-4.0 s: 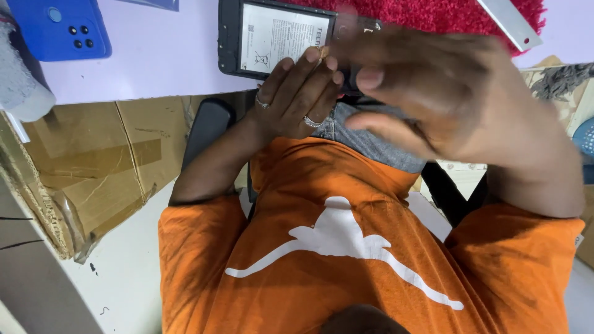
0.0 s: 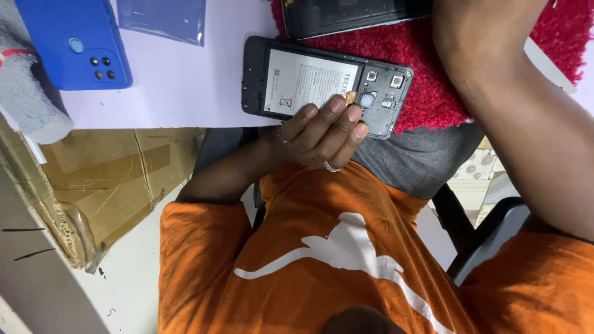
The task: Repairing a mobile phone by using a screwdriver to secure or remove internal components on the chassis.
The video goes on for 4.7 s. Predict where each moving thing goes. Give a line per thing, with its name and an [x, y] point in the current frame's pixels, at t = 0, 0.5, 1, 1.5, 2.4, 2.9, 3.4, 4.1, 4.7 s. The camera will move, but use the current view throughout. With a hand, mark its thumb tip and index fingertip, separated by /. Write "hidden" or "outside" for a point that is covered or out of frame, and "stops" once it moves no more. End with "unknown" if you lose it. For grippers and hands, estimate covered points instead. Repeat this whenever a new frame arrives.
opened black phone with white battery: [327, 87] [323, 91] [324, 96] [319, 97] stops
green-handled screwdriver: hidden hidden [540, 106] [518, 109] [510, 106] [474, 134] [463, 115] [470, 110] [456, 122]
left hand: [360, 119]/[364, 129] [356, 119]/[363, 132] [364, 133]/[364, 133] [362, 135]/[363, 132] [361, 138]/[361, 134] [361, 135]/[359, 132] [363, 131]/[360, 131] stops

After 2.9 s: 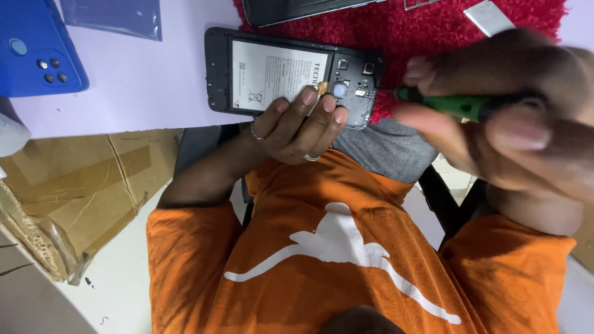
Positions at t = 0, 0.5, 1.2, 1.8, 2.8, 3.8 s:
green-handled screwdriver: [459, 104] [447, 84] [454, 79] [440, 93] [459, 20] [474, 47]
right hand: [395, 125]/[483, 122] [405, 117]/[440, 36] [389, 113]/[404, 74] [374, 122]/[416, 72] [421, 20]/[474, 11] outside/[479, 16]

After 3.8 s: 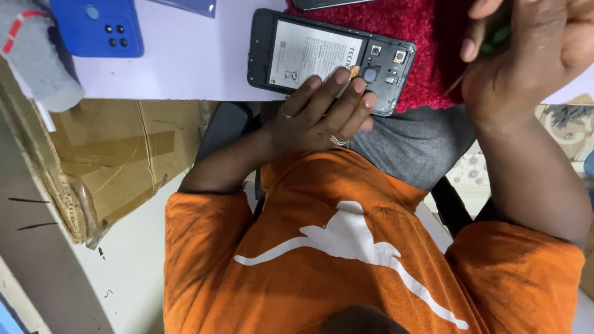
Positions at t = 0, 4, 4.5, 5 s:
opened black phone with white battery: [330, 61] [354, 74] [349, 74] [344, 74]
green-handled screwdriver: [494, 43] outside outside outside
left hand: [366, 109]/[369, 99] [320, 52]/[299, 37] [313, 53]/[298, 42] [307, 53]/[296, 37]
right hand: outside/[500, 15] outside [335, 20]/outside [332, 21]/[360, 1]

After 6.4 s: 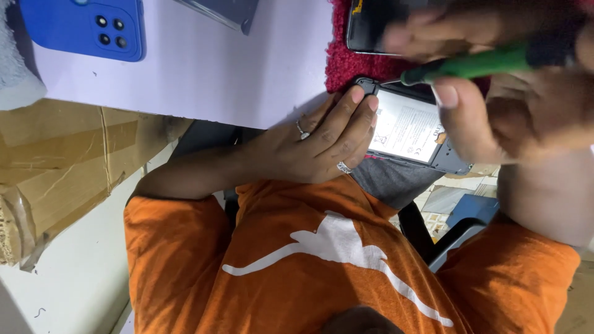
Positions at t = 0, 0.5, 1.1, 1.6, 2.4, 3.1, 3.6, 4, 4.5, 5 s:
opened black phone with white battery: [410, 125] [413, 128] [416, 126] [412, 124] [414, 126] [410, 129] [397, 129] [401, 117] [419, 191] [424, 214]
green-handled screwdriver: [487, 61] [471, 72] [451, 75] [453, 64] [481, 49] [508, 58] [392, 105] [416, 100] [554, 216] [529, 249]
left hand: [367, 126]/[377, 109] [371, 133]/[379, 115] [371, 131]/[382, 105] [370, 118]/[379, 101] [373, 125]/[381, 112] [355, 136]/[351, 137] [336, 191]/[321, 131] [363, 162]/[344, 98] [388, 189]/[397, 166] [392, 212]/[405, 194]
right hand: [432, 89]/[441, 29] [418, 99]/[419, 43] [403, 95]/[406, 52] [407, 86]/[410, 49] [417, 88]/[434, 25] [449, 91]/[475, 74] [376, 171]/[393, 62] [360, 152]/[442, 79] [469, 210]/[492, 154] [457, 224]/[465, 202]

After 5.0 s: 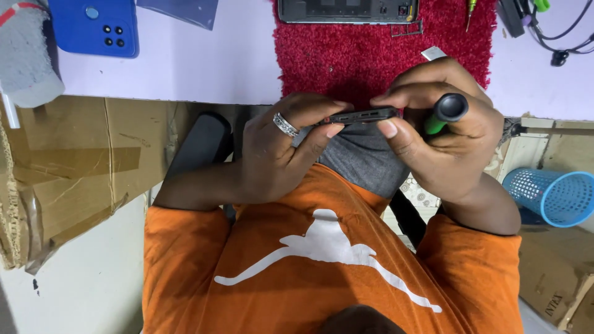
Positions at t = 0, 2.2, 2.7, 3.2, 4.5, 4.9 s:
opened black phone with white battery: [358, 117] [306, 61] [324, 78] [329, 80] [342, 92] [341, 93]
green-handled screwdriver: [439, 119] hidden hidden hidden [439, 64] [492, 77]
left hand: [336, 125]/[341, 104] [386, 60]/[386, 64] [370, 96]/[382, 57] [373, 94]/[385, 55] [373, 100]/[376, 91] [377, 115]/[378, 104]

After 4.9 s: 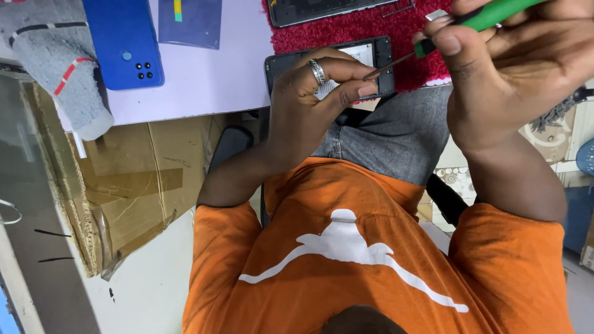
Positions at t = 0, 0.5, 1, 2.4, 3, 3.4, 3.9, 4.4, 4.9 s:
green-handled screwdriver: [478, 20] [472, 21] [476, 23] [451, 44] [447, 46] [428, 63] [436, 56] [445, 48] [417, 76]
left hand: [371, 86]/[370, 75] [369, 84]/[369, 76] [369, 82]/[367, 72] [374, 95]/[374, 50] [369, 98]/[376, 48] [370, 97]/[376, 46] [371, 97]/[376, 47] [374, 99]/[376, 48] [367, 99]/[373, 50]
right hand: [441, 14]/[506, 13] [440, 11]/[490, 5] [439, 15]/[498, 6] [406, 60]/[507, 15] [420, 80]/outside [404, 73]/[400, 63] [396, 73]/[402, 51] [419, 57]/[425, 64] [401, 87]/[413, 83]

